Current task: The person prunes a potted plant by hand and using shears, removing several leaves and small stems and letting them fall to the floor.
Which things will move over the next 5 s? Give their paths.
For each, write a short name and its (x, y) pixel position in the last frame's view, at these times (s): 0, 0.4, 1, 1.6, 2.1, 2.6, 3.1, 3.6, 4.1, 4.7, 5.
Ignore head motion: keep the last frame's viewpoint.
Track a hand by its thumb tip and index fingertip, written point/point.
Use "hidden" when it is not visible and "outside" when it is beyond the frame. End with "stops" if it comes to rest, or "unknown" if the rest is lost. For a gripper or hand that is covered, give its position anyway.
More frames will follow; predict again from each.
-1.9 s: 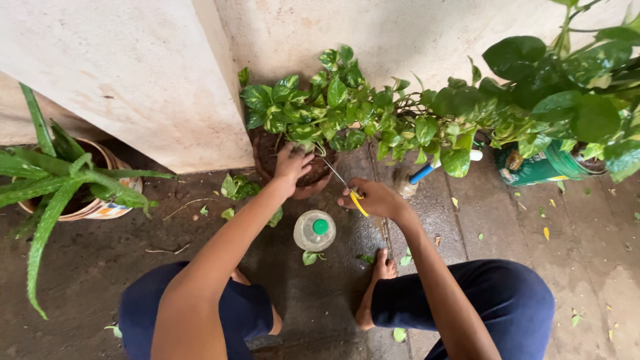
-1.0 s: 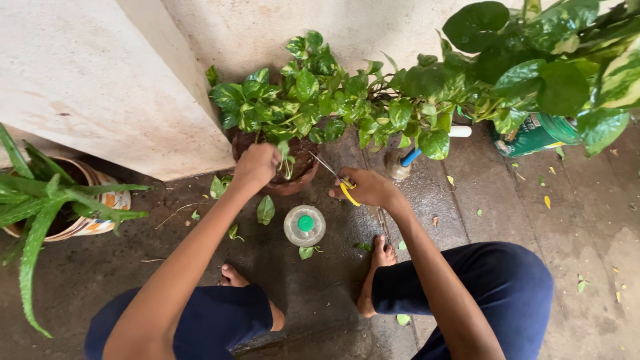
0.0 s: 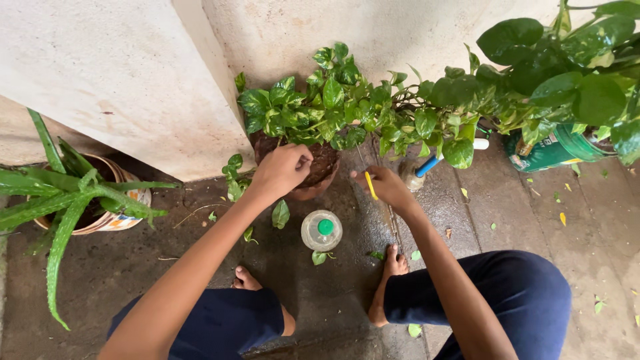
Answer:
yellow-handled scissors: (367, 177) (360, 177) (342, 185) (324, 186) (310, 176) (299, 180) (344, 178) (344, 185) (335, 192) (328, 183) (330, 182)
green pothos leaf: hidden hidden (300, 155) (301, 161) (286, 156) hidden hidden hidden hidden hidden hidden
left hand: (308, 165)/(308, 159) (306, 147)/(302, 123) (293, 165)/(291, 143) (291, 171)/(288, 159) (281, 179)/(280, 167) (261, 137)/(260, 128) (303, 137)/(288, 96) (293, 163)/(273, 157) (277, 178)/(278, 174) (292, 149)/(278, 124) (275, 151)/(267, 133)
right hand: (353, 176)/(360, 183) (347, 178)/(358, 184) (328, 191)/(339, 184) (310, 193)/(321, 197) (294, 180)/(306, 187) (285, 189)/(294, 189) (333, 187)/(334, 184) (333, 196)/(335, 191) (323, 203)/(328, 192) (320, 193)/(328, 185) (319, 192)/(327, 182)

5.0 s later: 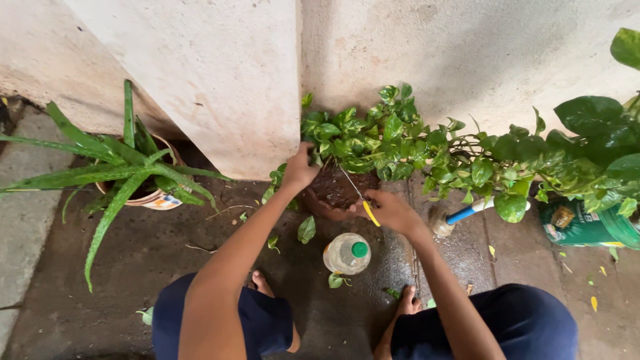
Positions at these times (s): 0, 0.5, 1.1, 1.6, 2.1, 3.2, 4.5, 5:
yellow-handled scissors: (365, 203) (335, 194) (322, 184) (323, 183) (323, 185) (332, 199) (328, 194) (323, 191)
pale green pothos leaf: (318, 157) (306, 162) (306, 165) (307, 167) (306, 165) (311, 163) (300, 154) (305, 156)
left hand: (316, 165)/(312, 147) (301, 169)/(299, 151) (303, 174)/(301, 156) (302, 175)/(301, 156) (303, 172)/(302, 158) (311, 168)/(307, 164) (297, 160)/(295, 158) (302, 162)/(306, 163)
right hand: (354, 209)/(361, 202) (324, 196)/(333, 207) (312, 185)/(316, 193) (312, 185)/(316, 193) (314, 186)/(313, 191) (319, 199)/(328, 212) (316, 194)/(319, 206) (311, 189)/(312, 201)

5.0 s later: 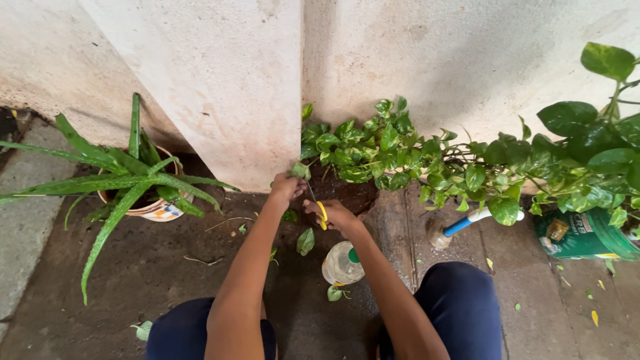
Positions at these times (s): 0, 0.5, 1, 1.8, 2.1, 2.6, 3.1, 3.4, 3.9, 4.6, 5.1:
yellow-handled scissors: (318, 204) (318, 202) (317, 203) (314, 200) (314, 200) (312, 197) (311, 194) (312, 193) (312, 193) (322, 195) (324, 195)
left hand: (297, 177)/(302, 178) (296, 180)/(300, 183) (298, 178)/(301, 180) (298, 179)/(303, 183) (298, 179)/(303, 185) (301, 182)/(304, 188) (302, 180)/(302, 190) (303, 181)/(305, 189) (303, 185)/(306, 190) (308, 158)/(305, 161) (311, 157)/(310, 158)
right hand: (306, 201)/(307, 214) (305, 202)/(310, 212) (305, 199)/(309, 214) (302, 196)/(305, 210) (300, 200)/(305, 209) (302, 192)/(304, 207) (298, 190)/(303, 202) (301, 187)/(305, 203) (300, 189)/(305, 202) (311, 193)/(319, 205) (312, 191)/(317, 202)

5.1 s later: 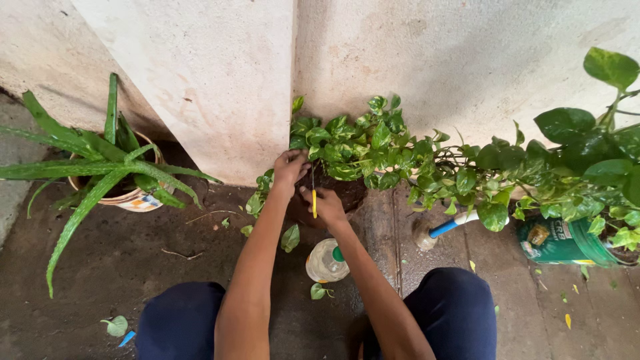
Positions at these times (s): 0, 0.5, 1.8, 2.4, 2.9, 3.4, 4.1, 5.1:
yellow-handled scissors: (314, 193) (306, 193) (303, 192) (301, 193) (401, 176) (389, 190) (360, 197) (343, 199)
left hand: (302, 154)/(301, 155) (295, 165)/(295, 163) (292, 173)/(295, 171) (272, 167)/(268, 164) (330, 189)/(328, 175) (340, 163)/(344, 155) (305, 185)/(304, 183) (315, 190)/(314, 187)
right hand: (303, 190)/(307, 200) (294, 193)/(299, 199) (291, 191)/(297, 200) (290, 194)/(306, 192) (389, 181)/(401, 183) (387, 194)/(396, 187) (369, 205)/(370, 190) (353, 199)/(355, 191)

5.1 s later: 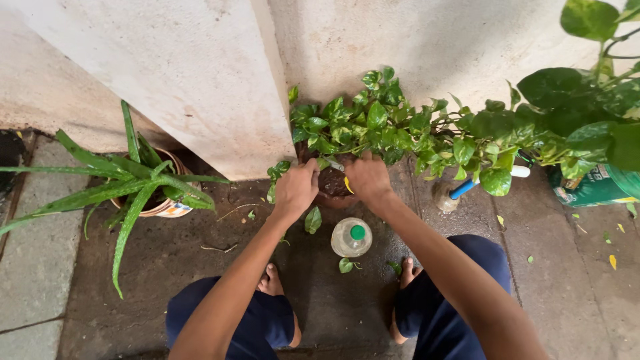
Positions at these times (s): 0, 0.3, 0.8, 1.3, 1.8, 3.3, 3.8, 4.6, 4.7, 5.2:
yellow-handled scissors: (346, 177) (348, 177) (354, 172) (347, 173) (341, 173) (342, 193) (369, 188) (387, 183) (380, 181) (358, 180)
leafy pothos stem cutting: hidden hidden hidden hidden hidden hidden (334, 151) (334, 163) (330, 168) (335, 171)
left hand: (315, 174)/(314, 171) (316, 167)/(316, 165) (322, 164)/(323, 164) (302, 152)/(303, 151) (303, 146)/(301, 139) (298, 156)/(296, 153) (340, 156)/(330, 149) (332, 170)/(325, 167) (327, 170)/(321, 167) (330, 176)/(333, 175)
right hand: (355, 176)/(356, 168) (346, 184)/(356, 173) (343, 164)/(344, 181) (335, 173)/(342, 186) (330, 169)/(333, 185) (328, 195)/(343, 207) (357, 195)/(380, 186) (380, 190)/(398, 181) (375, 188)/(389, 177) (348, 186)/(363, 191)

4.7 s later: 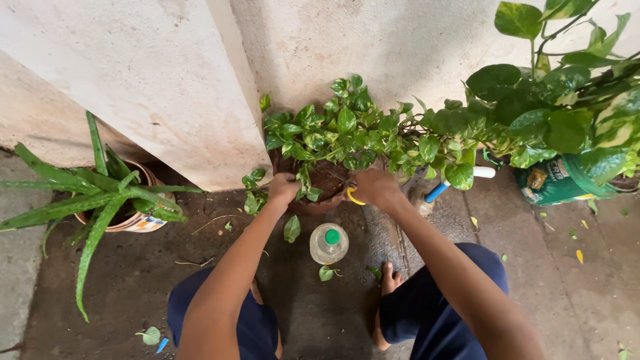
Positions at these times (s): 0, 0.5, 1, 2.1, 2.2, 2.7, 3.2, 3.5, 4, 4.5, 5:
yellow-handled scissors: (350, 190) (330, 191) (325, 183) (334, 189) (335, 190) (343, 194) (348, 192) (351, 190) (344, 188) (320, 184) (297, 180)
leafy pothos stem cutting: (303, 180) (308, 183) (309, 183) (269, 189) (262, 184) (258, 177) (256, 204) (256, 204) (256, 204) hidden hidden
small green pothos leaf: (313, 194) (313, 194) (313, 194) (313, 194) (313, 194) (313, 194) (312, 190) (311, 188) (309, 183) (279, 171) (261, 160)
left hand: (301, 182)/(295, 179) (304, 188)/(307, 187) (306, 188)/(310, 188) (271, 190)/(264, 189) (266, 188)/(258, 189) (263, 186)/(257, 182) (316, 201)/(325, 196) (315, 201)/(316, 195) (309, 180)/(309, 176) (280, 169)/(281, 162) (255, 159)/(257, 155)
right hand: (345, 198)/(359, 186) (320, 197)/(335, 202) (315, 187)/(325, 194) (322, 196)/(343, 198) (327, 200)/(347, 195) (341, 207)/(349, 188) (346, 204)/(349, 188) (348, 201)/(355, 186) (340, 200)/(347, 187) (316, 200)/(325, 186) (287, 190)/(299, 188)

